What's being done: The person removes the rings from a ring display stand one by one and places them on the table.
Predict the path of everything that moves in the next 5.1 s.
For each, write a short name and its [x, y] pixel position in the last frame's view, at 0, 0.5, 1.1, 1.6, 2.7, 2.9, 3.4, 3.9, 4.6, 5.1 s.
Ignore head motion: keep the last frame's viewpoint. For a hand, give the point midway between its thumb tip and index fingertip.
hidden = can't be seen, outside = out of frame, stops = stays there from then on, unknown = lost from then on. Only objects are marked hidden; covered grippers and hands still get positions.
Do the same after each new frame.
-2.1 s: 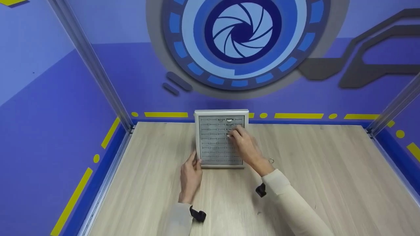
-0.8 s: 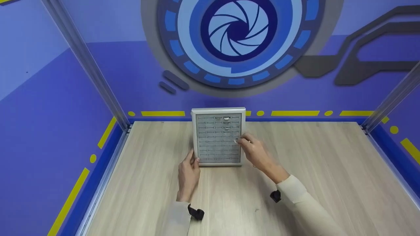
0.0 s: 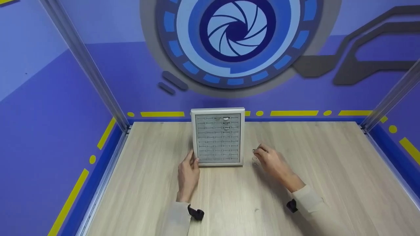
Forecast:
dark silver ring: [254, 151] [258, 158] [261, 163] [261, 164] [261, 164] [261, 165] [261, 165] [261, 165] hidden hidden
right hand: [256, 156] [262, 161] [264, 167] [264, 167] [264, 166] [263, 163] [254, 150] [240, 138] [230, 133] [229, 131]

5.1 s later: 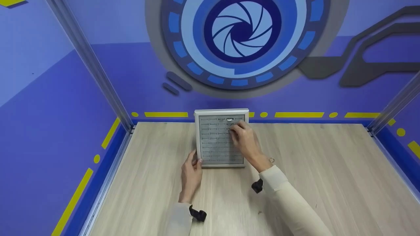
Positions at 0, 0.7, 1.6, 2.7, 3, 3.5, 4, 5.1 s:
thin silver ring: [230, 130] [230, 130] [230, 130] [240, 135] [243, 137] [251, 144] [261, 151] [272, 162]
right hand: [233, 132] [233, 132] [233, 132] [242, 139] [246, 141] [255, 148] [264, 154] [277, 167]

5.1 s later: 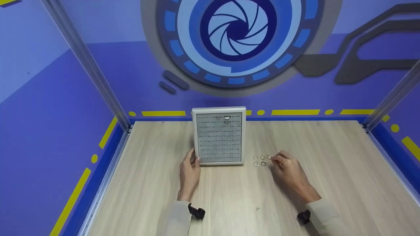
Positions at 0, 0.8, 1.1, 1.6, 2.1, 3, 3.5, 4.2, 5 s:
right hand: [274, 164] [273, 166] [273, 167] [273, 167] [273, 167] [270, 157] [256, 145] [239, 133] [229, 126]

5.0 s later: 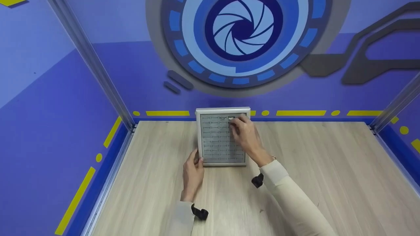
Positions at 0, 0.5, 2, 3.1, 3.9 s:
silver band ring: [231, 123] [231, 123] [231, 123] [239, 130] [252, 142]
right hand: [233, 127] [233, 126] [234, 127] [242, 135] [255, 147]

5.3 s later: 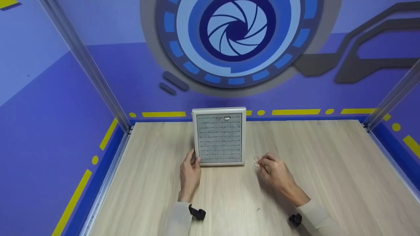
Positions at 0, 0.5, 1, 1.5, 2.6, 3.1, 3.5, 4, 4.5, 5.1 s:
right hand: [261, 167] [262, 171] [261, 173] [261, 174] [260, 173] [255, 162] [246, 146] [239, 132] [232, 123] [228, 121]

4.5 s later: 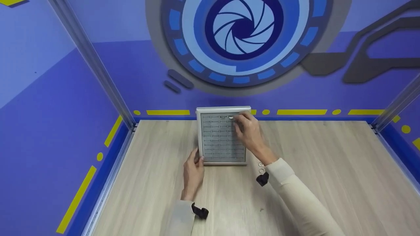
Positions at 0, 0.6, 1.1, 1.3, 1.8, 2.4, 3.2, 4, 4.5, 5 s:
wide shiny silver ring: [231, 117] [231, 117] [231, 117] [231, 117] [231, 118] [238, 123] [253, 134] [265, 150] [267, 158] [269, 166]
right hand: [236, 123] [232, 120] [233, 120] [234, 120] [234, 121] [240, 125] [255, 138] [267, 156] [270, 164] [271, 170]

